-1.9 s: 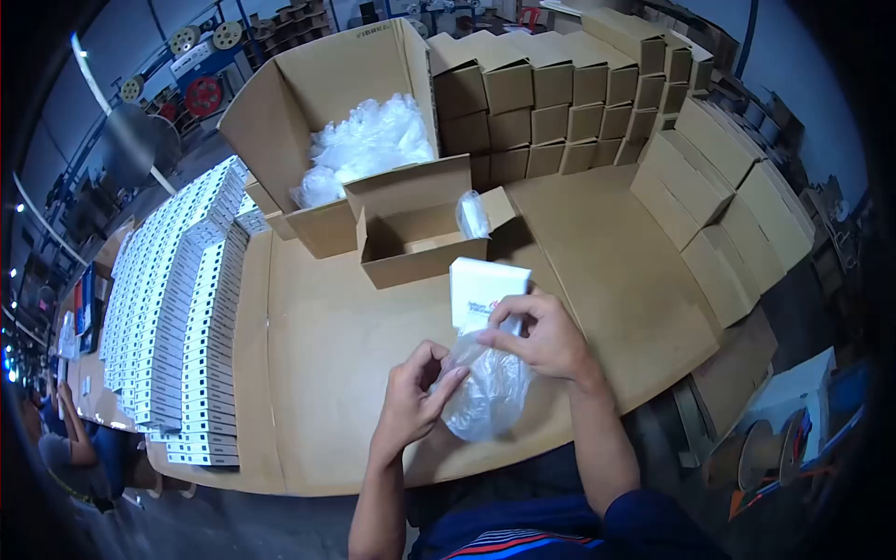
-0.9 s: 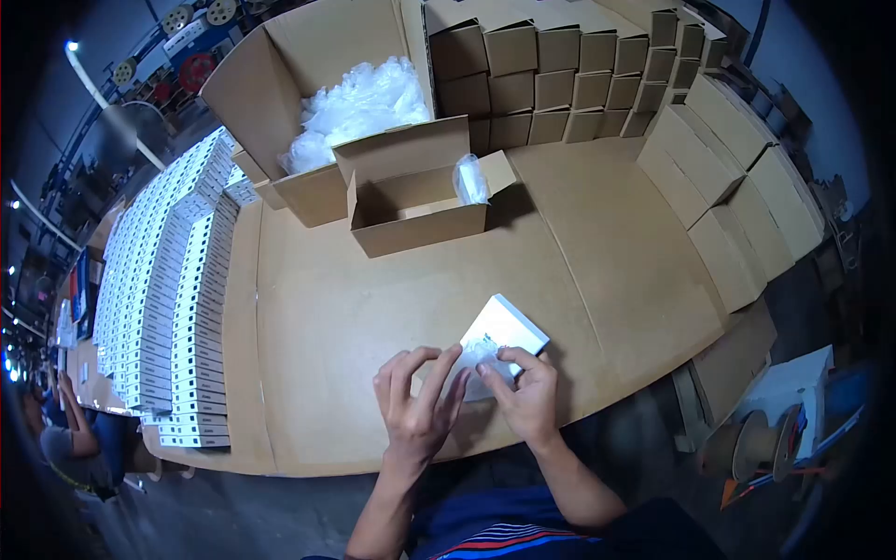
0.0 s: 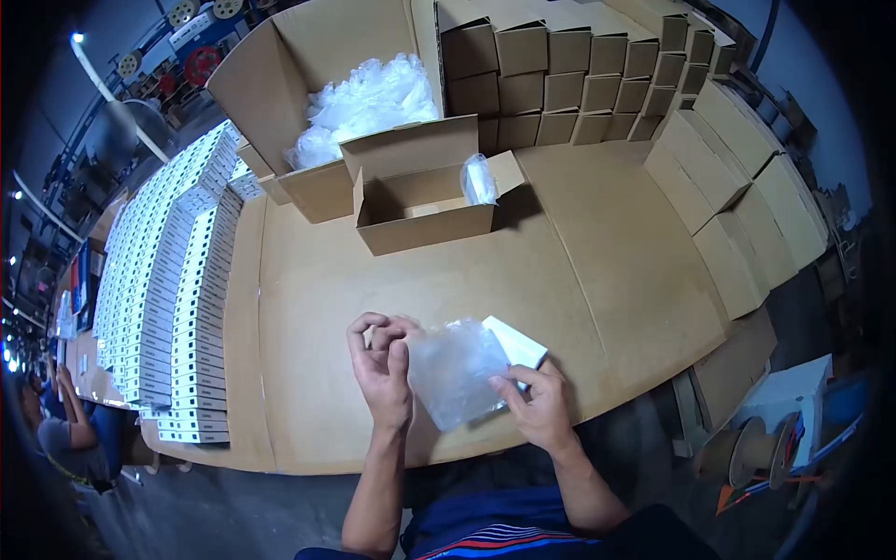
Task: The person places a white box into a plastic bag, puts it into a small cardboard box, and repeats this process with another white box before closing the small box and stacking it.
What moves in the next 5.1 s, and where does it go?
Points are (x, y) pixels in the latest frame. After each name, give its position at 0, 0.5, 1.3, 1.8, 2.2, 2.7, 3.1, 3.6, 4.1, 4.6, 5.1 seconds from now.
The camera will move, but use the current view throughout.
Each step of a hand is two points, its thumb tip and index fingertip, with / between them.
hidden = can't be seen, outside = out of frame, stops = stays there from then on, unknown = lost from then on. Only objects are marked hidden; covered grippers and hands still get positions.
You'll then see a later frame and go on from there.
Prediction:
white box with logo: (510, 351) (518, 340) (465, 336) (452, 348) (449, 343) (449, 350) (454, 366) (453, 359) (462, 367) stops
clear plastic bag: (456, 371) (449, 365) (475, 393) (471, 394) (465, 393) (464, 388) (454, 360) (451, 355) (462, 364) (453, 367) (454, 368)
left hand: (403, 339)/(384, 319) (472, 388)/(456, 362) (480, 404)/(463, 376) (479, 405)/(464, 375) (441, 382)/(443, 360) (408, 371)/(430, 349) (407, 365)/(416, 328) (406, 358)/(412, 323) (432, 360)/(450, 360) (409, 354)/(434, 353) (454, 379)/(449, 356)
right hand: (489, 385)/(498, 375) (505, 372)/(501, 361) (496, 338)/(480, 335) (490, 342)/(460, 336) (482, 335)/(456, 323) (492, 352)/(487, 348) (499, 342)/(493, 336) (470, 368)/(476, 323) (482, 363)/(477, 354) (468, 382)/(467, 356) (473, 373)/(473, 344)

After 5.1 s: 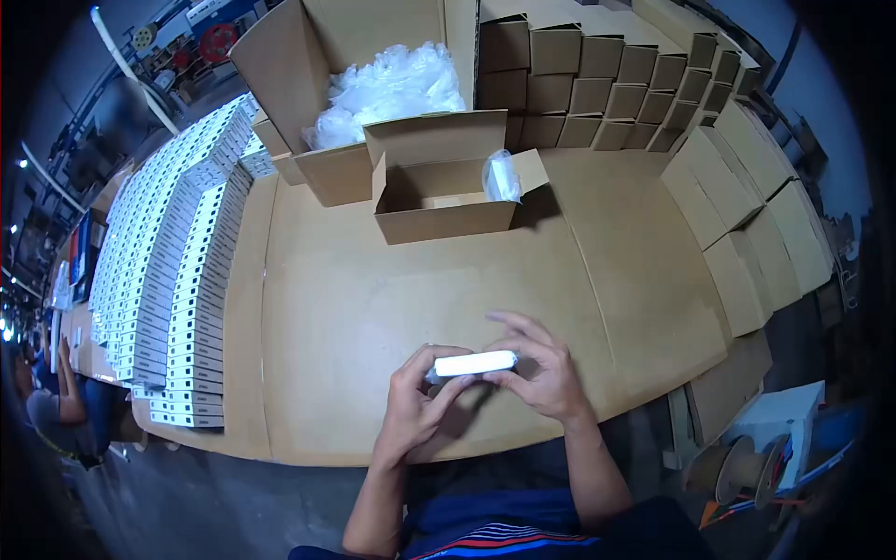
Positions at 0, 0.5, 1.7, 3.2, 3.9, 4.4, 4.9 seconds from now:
white box with logo: (473, 364) (462, 347) (493, 180) stops
clear plastic bag: (470, 365) (459, 348) (489, 179) stops
white box with logo: hidden hidden hidden (196, 178) (283, 171) (411, 49) (390, 50)
left hand: (468, 377)/(464, 353) (454, 357)/(452, 335) (411, 258)/(386, 211) (189, 186)/(191, 174) (259, 194)/(249, 193) (352, 83)/(348, 78) (350, 73)/(358, 75)
right hand: (489, 372)/(492, 343) (494, 356)/(491, 342) (488, 191)/(495, 189) (228, 197)/(232, 166) (291, 190)/(277, 191) (400, 78)/(395, 56) (373, 72)/(383, 79)

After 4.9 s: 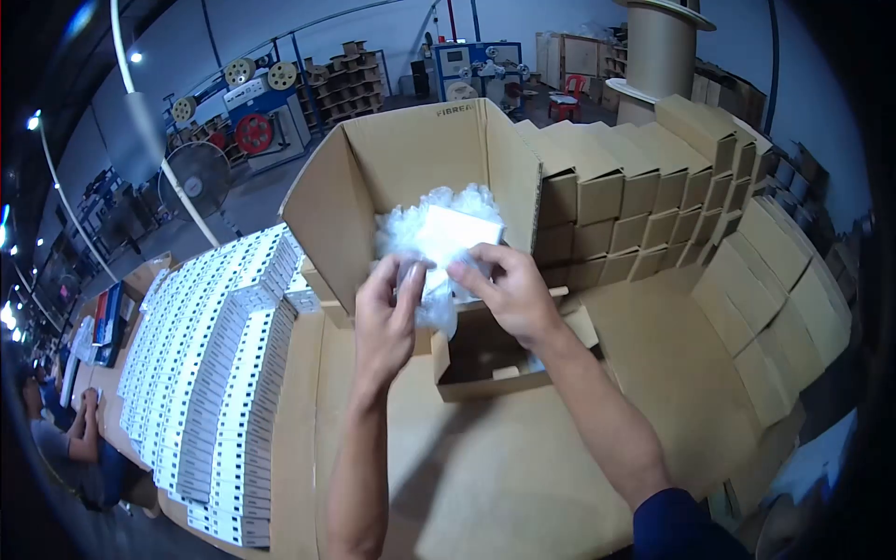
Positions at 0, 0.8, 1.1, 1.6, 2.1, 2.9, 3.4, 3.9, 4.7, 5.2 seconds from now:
white box with logo: (459, 241) (557, 500) (554, 508) (567, 501) (572, 495) (559, 517) (576, 492) (612, 486) (540, 525) (511, 509)
clear plastic bag: (434, 287) (533, 522) (537, 541) (531, 532) (523, 531) (524, 545) (519, 507) (522, 525) (530, 538) (520, 536)
left hand: (421, 268)/(427, 267) (522, 523)/(516, 515) (531, 531)/(522, 524) (515, 526)/(499, 513) (506, 525)/(497, 518) (518, 507)/(514, 497) (512, 540)/(478, 494) (530, 545)/(511, 527) (539, 550)/(524, 523) (483, 526)/(498, 513)
right hand: (446, 272)/(452, 270) (568, 508)/(543, 507) (538, 547)/(543, 520) (560, 524)/(556, 513) (550, 522)/(559, 512) (548, 545)/(553, 536) (554, 524)/(562, 517) (625, 494)/(646, 461) (554, 512)/(564, 494) (560, 506)/(554, 489)

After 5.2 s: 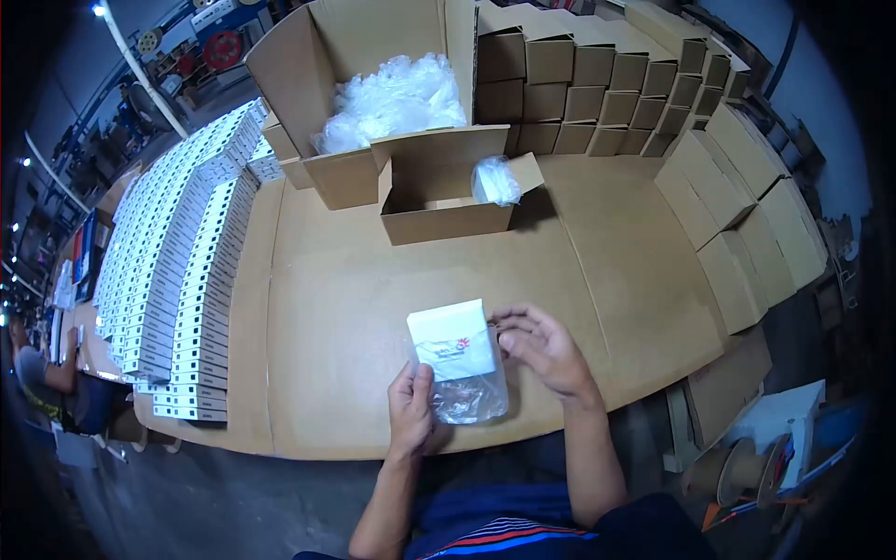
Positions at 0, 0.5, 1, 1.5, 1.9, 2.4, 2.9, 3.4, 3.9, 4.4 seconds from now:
white box with logo: (451, 343) (467, 370) (465, 358) (466, 359) (468, 364) (476, 357) (476, 362) (460, 314) (468, 160) (481, 177)
clear plastic bag: (462, 378) (465, 363) (465, 354) (464, 354) (465, 359) (470, 355) (473, 364) (456, 315) (466, 156) (479, 175)
left hand: (423, 364)/(440, 353) (419, 361)/(438, 336) (454, 364)/(439, 322) (435, 347)/(452, 347) (424, 345)/(444, 353) (443, 357)/(418, 323) (462, 375)/(450, 344) (451, 327)/(431, 276) (406, 258)/(388, 206) (403, 264)/(380, 209)
right hand: (502, 337)/(496, 320) (509, 344)/(505, 337) (485, 365)/(487, 338) (510, 339)/(503, 330) (480, 372)/(477, 348) (488, 367)/(490, 344) (490, 367)/(493, 342) (491, 329)/(491, 315) (477, 180)/(486, 173) (473, 191)/(479, 189)

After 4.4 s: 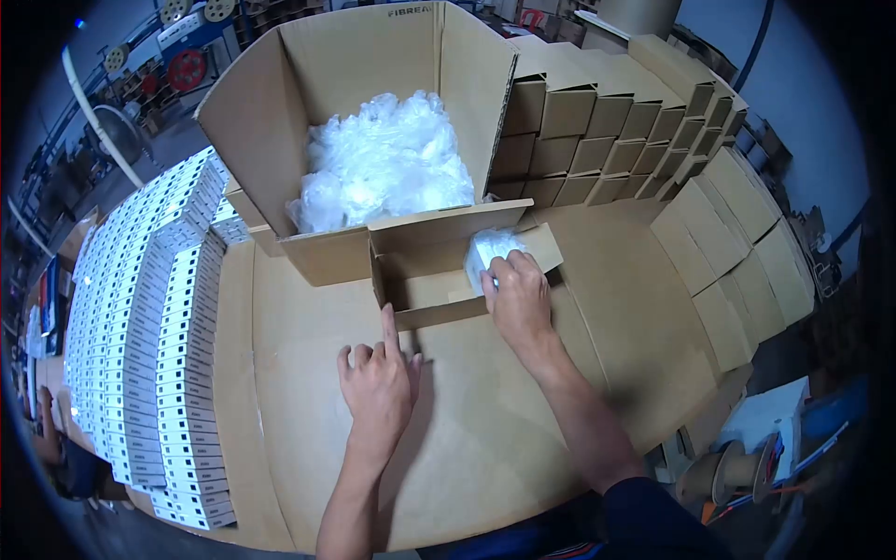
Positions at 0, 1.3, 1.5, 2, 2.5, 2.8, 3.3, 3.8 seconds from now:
white box with logo: hidden (168, 236) (168, 240) (181, 280) (415, 102) (424, 91) (425, 101) (566, 362)
clear plastic bag: hidden hidden hidden hidden hidden (378, 111) (374, 134) (513, 419)
left hand: (412, 362)/(383, 306) (163, 244)/(160, 214) (165, 247)/(165, 232) (194, 319)/(176, 309) (380, 169)/(382, 150) (380, 125)/(377, 115) (347, 146)/(349, 111) (509, 447)/(518, 421)
right hand: (488, 276)/(495, 275) (197, 258)/(206, 247) (199, 246)/(207, 236) (188, 272)/(182, 251) (425, 142)/(406, 129) (405, 137)/(412, 101) (400, 132)/(405, 143) (531, 416)/(553, 405)

